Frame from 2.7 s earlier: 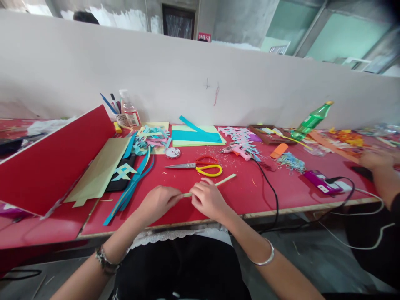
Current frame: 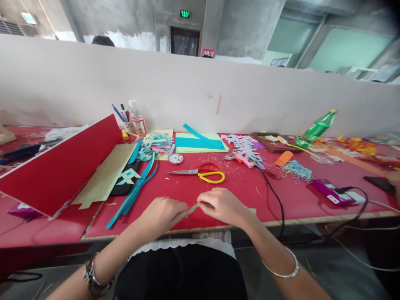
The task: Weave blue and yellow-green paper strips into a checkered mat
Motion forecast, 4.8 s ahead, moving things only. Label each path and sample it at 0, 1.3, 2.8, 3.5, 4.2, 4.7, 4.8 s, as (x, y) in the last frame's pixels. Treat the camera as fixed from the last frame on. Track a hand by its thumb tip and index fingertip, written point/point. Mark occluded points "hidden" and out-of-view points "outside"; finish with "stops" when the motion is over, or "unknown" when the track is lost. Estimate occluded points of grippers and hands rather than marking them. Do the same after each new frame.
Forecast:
yellow-green paper strip: (199, 206) (194, 199) (198, 198) (181, 206) (184, 198) (215, 191) (209, 187)
left hand: (190, 212)/(181, 218) (163, 199)/(155, 209) (147, 191)/(144, 196) (174, 209)/(171, 218) (176, 195)/(190, 193) (161, 166)/(162, 170) (176, 166)/(178, 171)
right hand: (199, 205)/(198, 208) (232, 197)/(231, 201) (212, 199)/(216, 210) (217, 201)/(219, 208) (201, 190)/(194, 202) (208, 182)/(207, 192) (203, 181)/(204, 189)

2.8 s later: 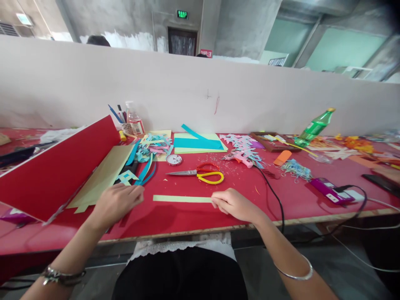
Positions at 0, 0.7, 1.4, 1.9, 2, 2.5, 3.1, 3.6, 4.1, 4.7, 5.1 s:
yellow-green paper strip: (197, 199) (180, 209) (182, 200) (214, 192) (207, 188) (187, 193) (191, 197) (189, 200) (189, 201) (195, 204) (188, 208)
left hand: (144, 193)/(141, 199) (172, 211)/(169, 221) (174, 198)/(188, 195) (158, 168)/(159, 172) (173, 167)/(176, 173) (192, 168)/(191, 170) (194, 175)/(194, 177) (187, 165)/(187, 170) (188, 168)/(185, 174) (187, 173)/(185, 175) (187, 168)/(187, 174)
right hand: (211, 200)/(215, 211) (216, 203)/(218, 210) (199, 192)/(192, 204) (207, 183)/(206, 193) (202, 182)/(203, 190) (194, 162)/(198, 166) (196, 156)/(192, 161) (185, 172)/(186, 178) (188, 169)/(189, 172) (188, 170)/(191, 175) (188, 169)/(190, 175)

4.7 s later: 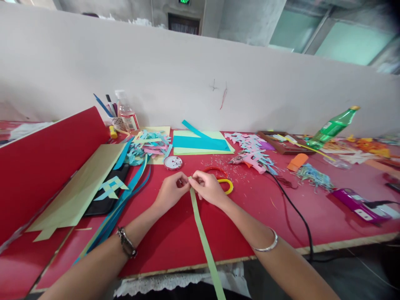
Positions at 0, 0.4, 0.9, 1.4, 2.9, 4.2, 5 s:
yellow-green paper strip: (199, 225) (191, 231) (196, 234) (196, 233) (192, 222) (189, 211) (186, 199)
left hand: (190, 182)/(187, 185) (190, 176)/(189, 184) (191, 175)/(188, 187) (188, 174)/(182, 186) (190, 174)/(190, 187) (194, 178)/(197, 191) (189, 175)/(189, 189)

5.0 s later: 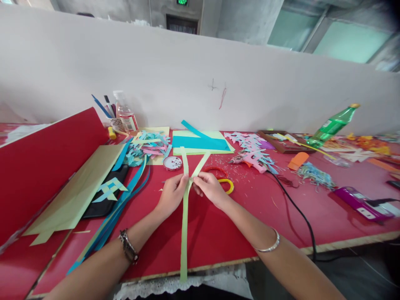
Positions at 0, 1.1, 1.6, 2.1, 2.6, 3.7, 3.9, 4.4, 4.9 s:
yellow-green paper strip: (186, 200) (189, 190) (189, 184) (189, 178) (187, 173) (181, 168) (187, 165) (189, 161) (183, 160)
left hand: (189, 175)/(189, 190) (194, 178)/(198, 192) (193, 178)/(198, 189) (195, 179)/(198, 190) (193, 177)/(197, 189) (190, 175)/(191, 191) (192, 177)/(196, 189) (192, 178)/(196, 189) (190, 176)/(191, 188)

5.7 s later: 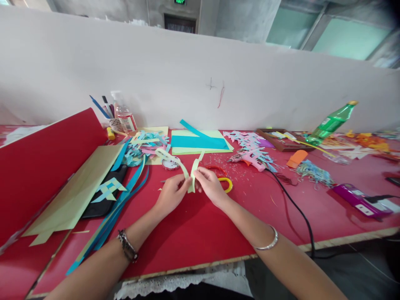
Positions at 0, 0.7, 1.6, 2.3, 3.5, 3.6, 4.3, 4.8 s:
yellow-green paper strip: (177, 162) (171, 159) (168, 162) (209, 171) (207, 182) (211, 205) (205, 199) (193, 182)
yellow-green paper strip: hidden (199, 164) (194, 174) stops
left hand: (192, 178)/(191, 188) (190, 177)/(189, 188) (187, 175)/(189, 184) (198, 191)/(200, 196) (182, 182)/(179, 191) (185, 187)/(181, 197) (187, 183)/(187, 182) (188, 178)/(185, 184)
right hand: (193, 171)/(195, 181) (194, 171)/(195, 182) (200, 169)/(199, 174) (208, 162)/(201, 164) (209, 173)/(204, 160) (197, 182)/(191, 179) (188, 183)/(192, 192) (187, 187)/(190, 183)

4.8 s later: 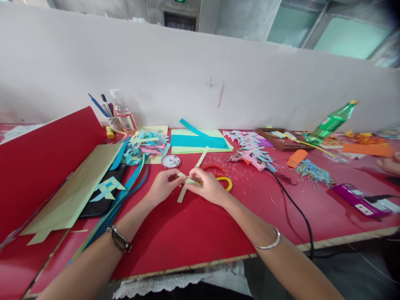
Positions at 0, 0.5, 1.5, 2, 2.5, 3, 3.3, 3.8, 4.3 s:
yellow-green paper strip: (193, 182) (189, 177) (187, 174) (186, 165) (187, 160) (187, 159) (192, 170) (188, 174) (187, 172)
left hand: (187, 177)/(184, 183) (187, 176)/(185, 181) (182, 171)/(184, 176) (170, 163)/(173, 168) (167, 160)/(168, 160) (164, 159)/(167, 160) (178, 169)/(181, 173) (184, 173)/(186, 175) (180, 170)/(181, 173)
right hand: (186, 186)/(189, 182) (189, 181)/(195, 190) (191, 177)/(190, 185) (200, 167)/(199, 170) (209, 159)/(209, 158) (211, 159)/(208, 156) (197, 170)/(195, 158) (190, 177)/(188, 183) (193, 174)/(192, 181)

